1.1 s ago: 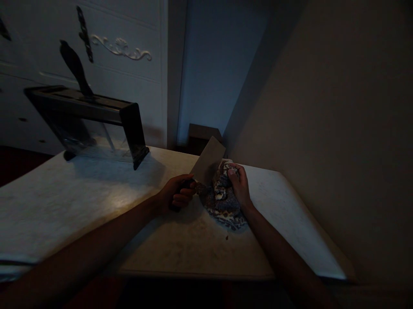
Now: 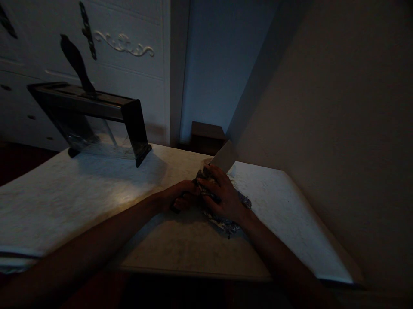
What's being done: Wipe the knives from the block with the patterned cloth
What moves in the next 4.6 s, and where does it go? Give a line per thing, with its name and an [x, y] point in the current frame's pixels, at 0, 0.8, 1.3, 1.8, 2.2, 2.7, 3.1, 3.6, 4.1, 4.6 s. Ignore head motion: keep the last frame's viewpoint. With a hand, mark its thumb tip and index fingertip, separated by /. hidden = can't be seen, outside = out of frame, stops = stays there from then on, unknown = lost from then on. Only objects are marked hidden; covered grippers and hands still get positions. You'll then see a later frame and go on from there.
cleaver with black handle: [212, 167] [209, 168] [205, 169] [215, 170] [220, 170] [213, 183] [215, 181] [212, 172] [211, 174] [208, 163]
patterned cloth: [225, 204] [224, 206] [220, 203] [221, 202] [223, 202] [229, 200] [231, 197] [230, 196] [228, 196] [219, 204]
left hand: [200, 192]/[189, 194] [199, 196]/[194, 192] [200, 195]/[191, 190] [202, 201]/[193, 196] [204, 203]/[196, 199] [201, 208]/[193, 198] [202, 207]/[193, 199] [202, 194]/[193, 192] [198, 199]/[194, 192] [197, 194]/[191, 189]
right hand: [205, 196]/[197, 180] [207, 195]/[198, 186] [217, 186]/[214, 172] [213, 191]/[208, 175] [211, 189]/[202, 175] [238, 169]/[237, 154] [243, 167]/[240, 160] [242, 167]/[238, 166] [242, 165]/[244, 164] [227, 171]/[226, 169]

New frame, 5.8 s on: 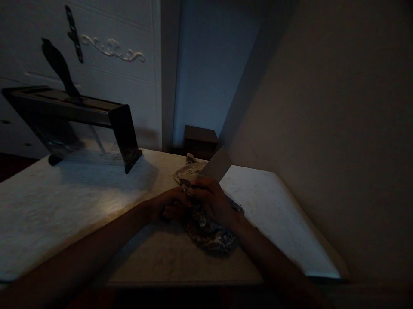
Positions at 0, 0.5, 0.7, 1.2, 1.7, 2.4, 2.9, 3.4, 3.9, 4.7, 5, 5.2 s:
cleaver with black handle: [208, 173] [202, 181] [203, 182] [203, 174] [198, 164] [203, 166] [210, 164] [212, 164] [201, 155] [188, 144] [200, 142] [198, 147]
patterned cloth: [209, 216] [210, 211] [213, 204] [214, 205] [211, 207] [204, 214] [205, 209] [203, 216] [204, 210] [200, 209] [198, 215] [198, 218]
left hand: [190, 204]/[180, 200] [188, 208]/[185, 201] [188, 207]/[185, 201] [188, 203]/[184, 197] [187, 197]/[183, 191] [195, 195]/[186, 195] [196, 177]/[196, 190] [191, 173]/[193, 190] [184, 168]/[189, 183] [196, 181]/[195, 177] [202, 190]/[196, 184] [202, 190]/[195, 185]
right hand: [199, 197]/[191, 193] [214, 183]/[207, 175] [226, 174]/[221, 166] [224, 178]/[220, 173] [225, 171]/[223, 171] [214, 177]/[214, 175] [223, 172]/[222, 170] [211, 181]/[203, 183] [216, 178]/[206, 181] [218, 175]/[205, 169] [205, 186]/[201, 171] [201, 189]/[200, 170]

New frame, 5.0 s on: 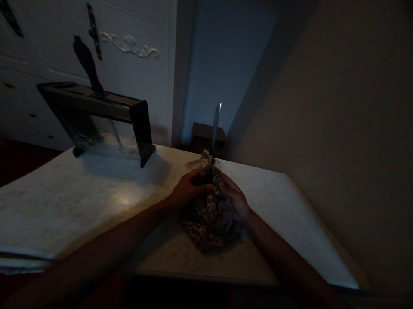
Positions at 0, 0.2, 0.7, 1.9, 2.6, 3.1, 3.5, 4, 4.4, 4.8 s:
cleaver with black handle: [215, 139] [213, 144] [226, 153] [244, 150] [245, 153] [235, 149] [234, 151] [234, 150] [242, 151] [243, 149]
left hand: [216, 187]/[209, 181] [216, 187]/[208, 182] [217, 188]/[218, 182] [216, 195]/[216, 187] [210, 188]/[216, 185] [212, 184]/[212, 174] [214, 185]/[224, 178] [207, 183]/[216, 177] [218, 189]/[222, 174] [217, 188]/[218, 183]
right hand: [219, 184]/[214, 168] [215, 187]/[213, 168] [216, 176]/[212, 172] [236, 168]/[231, 163] [235, 168]/[231, 164] [226, 172]/[220, 164] [226, 172]/[220, 167] [226, 173]/[220, 168] [234, 169]/[227, 165] [234, 169]/[226, 165]

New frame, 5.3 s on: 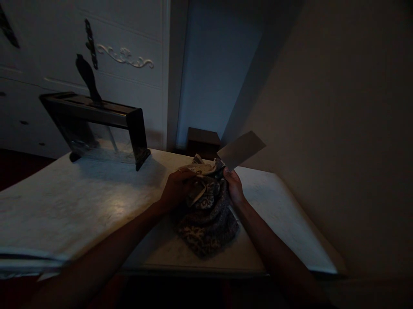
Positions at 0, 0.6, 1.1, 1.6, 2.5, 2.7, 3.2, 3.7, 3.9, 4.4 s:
cleaver with black handle: [236, 154] [238, 156] [237, 157] [238, 156] [244, 156] [245, 155] [236, 152] [204, 153] [186, 152] [143, 156]
patterned cloth: [206, 208] [207, 208] [207, 208] [207, 208] [209, 207] [211, 209] [209, 216] [211, 213] [211, 208] [204, 210]
left hand: [197, 178]/[201, 177] [196, 179]/[198, 176] [198, 188]/[205, 181] [193, 176]/[196, 171] [198, 180]/[196, 176] [196, 179]/[198, 174] [212, 189]/[207, 181] [193, 191]/[189, 188] [174, 191]/[172, 188] [104, 192]/[107, 179]
right hand: [224, 168]/[221, 165] [226, 168]/[223, 166] [227, 167]/[222, 166] [224, 170]/[219, 164] [232, 170]/[225, 163] [231, 170]/[224, 162] [215, 180]/[210, 173] [223, 178]/[217, 173] [242, 167]/[237, 163] [206, 212]/[209, 182]

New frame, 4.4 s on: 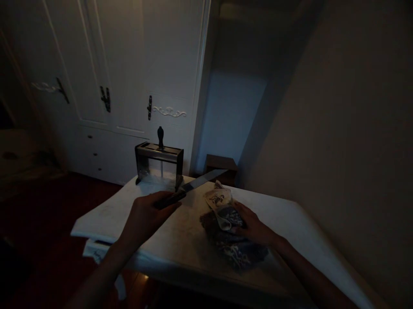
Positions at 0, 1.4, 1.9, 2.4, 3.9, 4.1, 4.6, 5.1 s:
cleaver with black handle: [197, 183] [155, 109] [167, 121] [167, 124] [167, 157] [168, 161] [168, 163] [171, 157]
patterned cloth: [230, 227] [222, 211] [222, 211] [222, 211] [222, 211] [222, 211] [222, 211] [229, 217]
left hand: [181, 203]/[178, 196] [164, 72]/[158, 65] [179, 93]/[175, 85] [181, 98]/[177, 91] [176, 138]/[171, 134] [176, 141]/[171, 138] [176, 144]/[171, 140] [174, 144]/[166, 135]
right hand: [232, 230]/[232, 204] [230, 231]/[225, 214] [231, 231]/[226, 215] [232, 232]/[226, 215] [234, 231]/[229, 216] [235, 231]/[229, 216] [235, 230]/[228, 216] [236, 225]/[234, 213]

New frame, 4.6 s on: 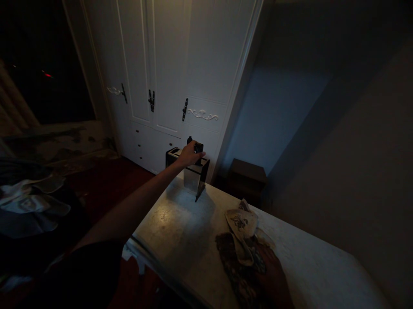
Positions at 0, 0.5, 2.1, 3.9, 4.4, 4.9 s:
patterned cloth: [245, 247] [250, 254] outside hidden hidden hidden
left hand: [204, 154]/[199, 150] [201, 156]/[195, 146] [193, 191]/[194, 188] [185, 156]/[185, 157] [186, 155]/[185, 156] [188, 153]/[188, 145]
right hand: [255, 265]/[248, 244] [258, 261]/[256, 245] [355, 276]/[350, 267] [195, 171]/[197, 161] unknown

